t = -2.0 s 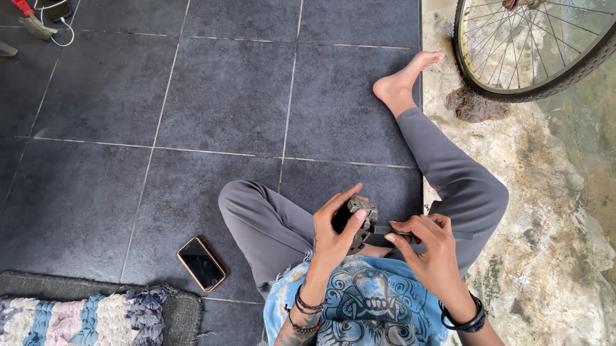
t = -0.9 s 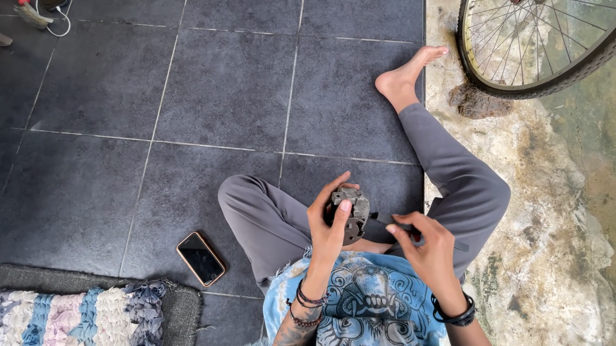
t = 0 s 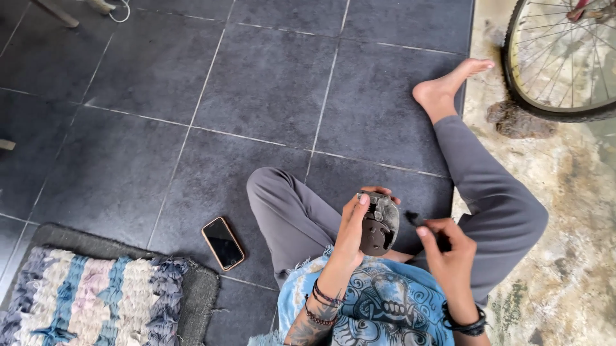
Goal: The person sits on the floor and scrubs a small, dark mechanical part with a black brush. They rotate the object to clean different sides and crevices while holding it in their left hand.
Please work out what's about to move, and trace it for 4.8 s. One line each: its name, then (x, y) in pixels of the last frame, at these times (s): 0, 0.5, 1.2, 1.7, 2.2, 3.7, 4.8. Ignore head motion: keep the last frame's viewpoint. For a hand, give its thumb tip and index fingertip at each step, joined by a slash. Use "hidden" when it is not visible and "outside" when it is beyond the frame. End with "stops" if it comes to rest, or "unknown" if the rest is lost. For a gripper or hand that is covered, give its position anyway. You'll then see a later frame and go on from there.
black brush: (433, 234) (420, 251) (429, 245) (425, 250) (425, 255) (437, 245) (420, 264)
left hand: (365, 195)/(386, 194) (346, 188)/(376, 184) (367, 200)/(395, 195) (359, 202)/(388, 196) (367, 199)/(392, 194) (371, 202)/(403, 194) (360, 195)/(390, 188)
right hand: (422, 231)/(426, 228) (405, 250)/(414, 251) (414, 242)/(424, 245) (407, 247)/(421, 254) (408, 253)/(420, 255) (425, 243)/(434, 246) (403, 262)/(419, 263)

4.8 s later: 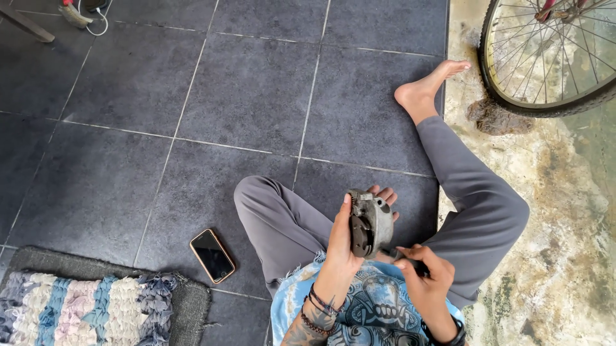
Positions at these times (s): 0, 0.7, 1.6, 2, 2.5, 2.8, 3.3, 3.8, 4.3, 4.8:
dark gray metal mechanical part: (371, 224) (371, 226) (371, 229) (371, 229) (374, 238) stops
black brush: (410, 261) (414, 255) (414, 253) (420, 248) (426, 238) (426, 249) (425, 248) (418, 256) (421, 252) (423, 248)
left hand: (348, 196)/(377, 188) (352, 205)/(381, 187) (365, 218)/(378, 194) (368, 220)/(376, 193) (370, 231)/(383, 201) (371, 229)/(380, 199) (383, 239)/(382, 204) stops
right hand: (394, 260)/(409, 261) (398, 257)/(416, 253) (387, 276)/(402, 251) (392, 262)/(408, 244) (400, 249)/(421, 235) (398, 262)/(417, 244) (406, 257)/(419, 241) (394, 275)/(411, 253) (398, 261)/(416, 244) (407, 255)/(418, 243)

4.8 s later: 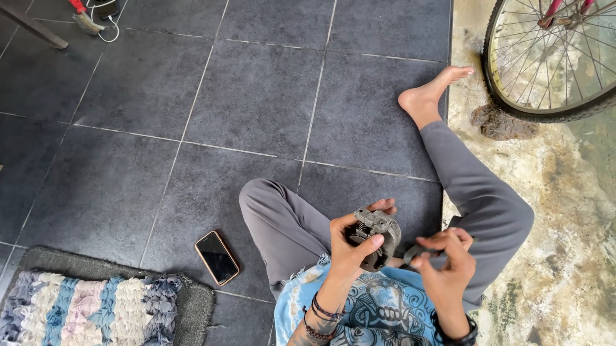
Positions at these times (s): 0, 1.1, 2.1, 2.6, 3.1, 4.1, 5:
right hand: (407, 258)/(419, 245) (406, 255)/(424, 241) (389, 270)/(404, 252) (400, 255)/(408, 243) (404, 252)/(413, 242) (410, 248)/(418, 237) (407, 249)/(419, 235)

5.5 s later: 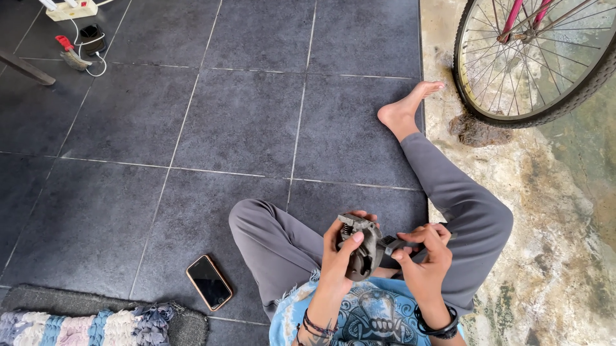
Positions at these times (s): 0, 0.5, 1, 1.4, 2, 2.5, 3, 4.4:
dark gray metal mechanical part: (360, 246) (370, 242) (358, 233) (361, 232) (353, 230) (349, 225) (344, 220) (342, 225)
black brush: (406, 245) (413, 239) (404, 243) (400, 251) (398, 246) (395, 235) (376, 244) (372, 230)
left hand: (362, 235)/(363, 216) (355, 246)/(368, 206) (356, 248)/(354, 206) (357, 246)/(352, 208) (357, 248)/(342, 199) (329, 218)/(329, 191) (338, 218)/(344, 192) (351, 231)/(343, 198)
right hand: (388, 251)/(399, 241) (396, 244)/(409, 236) (389, 244)/(400, 238) (383, 256)/(395, 247) (379, 253)/(390, 244) (396, 248)/(413, 218) (376, 257)/(380, 225) (372, 242)/(376, 214)

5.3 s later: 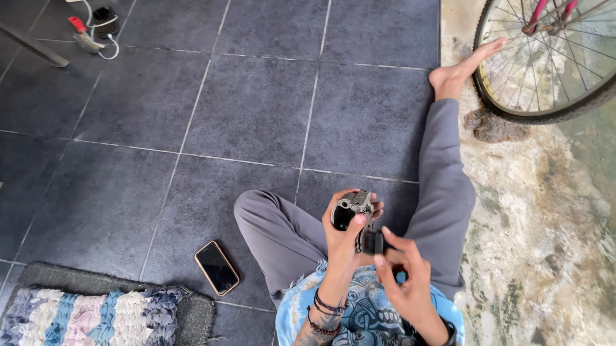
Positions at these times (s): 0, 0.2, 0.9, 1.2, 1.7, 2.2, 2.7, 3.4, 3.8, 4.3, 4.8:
dark gray metal mechanical part: (353, 217) (357, 216) (353, 219) (351, 218) (351, 219) (350, 218) (351, 218) (354, 219) (355, 206) (358, 218) (365, 227)
black brush: (377, 245) (383, 230) (378, 240) (373, 254) (375, 245) (381, 243) (394, 245) (392, 248) (403, 233) (391, 246) (389, 244)
left hand: (365, 217)/(358, 192) (368, 218)/(364, 192) (364, 217)/(360, 194) (357, 212)/(355, 193) (361, 212)/(359, 193) (359, 211)/(357, 191) (354, 209)/(358, 193) (325, 202)/(351, 182) (331, 205)/(351, 191) (372, 236)/(353, 192) (384, 248)/(366, 205)
right hand: (378, 259)/(384, 232) (385, 244)/(392, 218) (377, 253)/(384, 228) (373, 267)/(378, 241) (374, 258)/(381, 233) (378, 251)/(382, 233) (399, 248)/(396, 229) (389, 246)/(383, 232) (411, 238)/(406, 219) (390, 247)/(400, 232) (389, 247)/(392, 253)

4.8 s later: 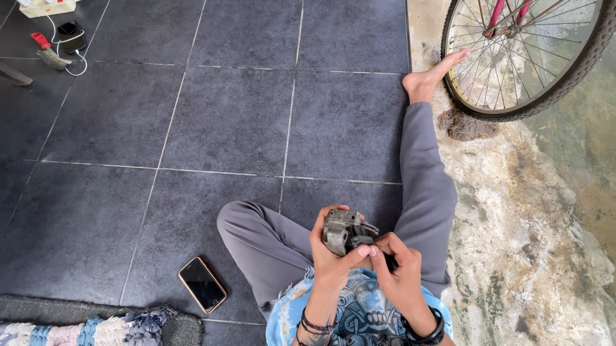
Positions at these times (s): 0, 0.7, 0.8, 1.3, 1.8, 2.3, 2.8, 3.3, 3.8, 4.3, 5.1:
dark gray metal mechanical part: (346, 232) (343, 231) (348, 230) (352, 232) (342, 231) (338, 231) (341, 233) (353, 234) (325, 229) (335, 237) (327, 237)
left hand: (366, 250)/(346, 210) (365, 249)/(342, 210) (370, 249)/(346, 210) (373, 252)/(352, 211) (366, 249)/(342, 209) (360, 248)/(336, 210) (365, 251)/(341, 211) (377, 252)/(354, 213) (340, 244)/(320, 206) (354, 253)/(336, 215) (336, 251)/(320, 214)
right hand: (372, 250)/(375, 255) (369, 249)/(374, 256) (372, 248)/(375, 253) (375, 253)/(376, 254) (371, 251)/(374, 256) (374, 252)/(376, 257) (375, 252)/(375, 254) (375, 253)/(376, 256) (370, 252)/(375, 263) (363, 256)/(376, 268) (373, 247)/(383, 262)

